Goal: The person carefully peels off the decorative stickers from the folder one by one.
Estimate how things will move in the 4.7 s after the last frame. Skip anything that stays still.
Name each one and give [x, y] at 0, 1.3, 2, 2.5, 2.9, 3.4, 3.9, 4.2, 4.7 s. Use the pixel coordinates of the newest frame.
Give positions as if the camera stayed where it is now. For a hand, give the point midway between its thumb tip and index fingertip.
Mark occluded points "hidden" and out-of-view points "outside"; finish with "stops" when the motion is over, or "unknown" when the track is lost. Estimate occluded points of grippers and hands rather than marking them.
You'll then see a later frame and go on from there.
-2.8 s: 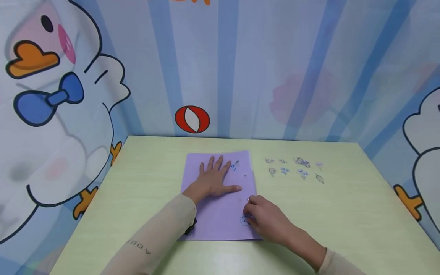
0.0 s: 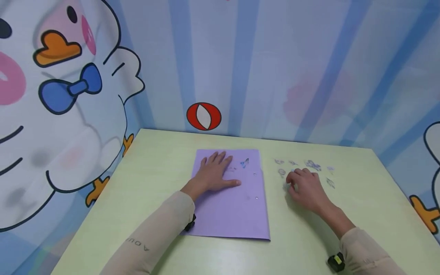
blue flower sticker with dark leaf: [245, 163] [244, 166] [244, 166] [244, 165] [245, 163] [270, 162] [294, 176] [296, 187] [298, 190]
right hand: [284, 181] [245, 158] [245, 160] [245, 159] [246, 157] [268, 159] [290, 174] [292, 186] [293, 188]

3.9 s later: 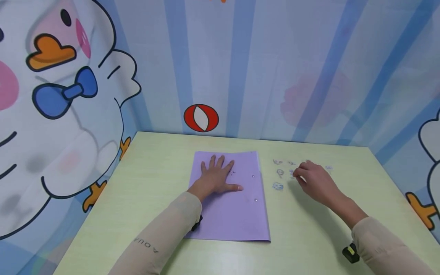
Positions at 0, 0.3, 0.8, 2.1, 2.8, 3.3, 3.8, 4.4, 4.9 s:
blue flower sticker with dark leaf: [292, 176] [295, 187] [297, 191] hidden [299, 190] stops
blue and purple floral sprig sticker: [232, 172] [232, 172] [232, 172] [232, 172] [223, 172] [223, 172] [223, 172] [223, 171] [229, 166]
right hand: [288, 175] [291, 187] [292, 189] [265, 171] [230, 166] [229, 168] [229, 166] [229, 167] [236, 162]

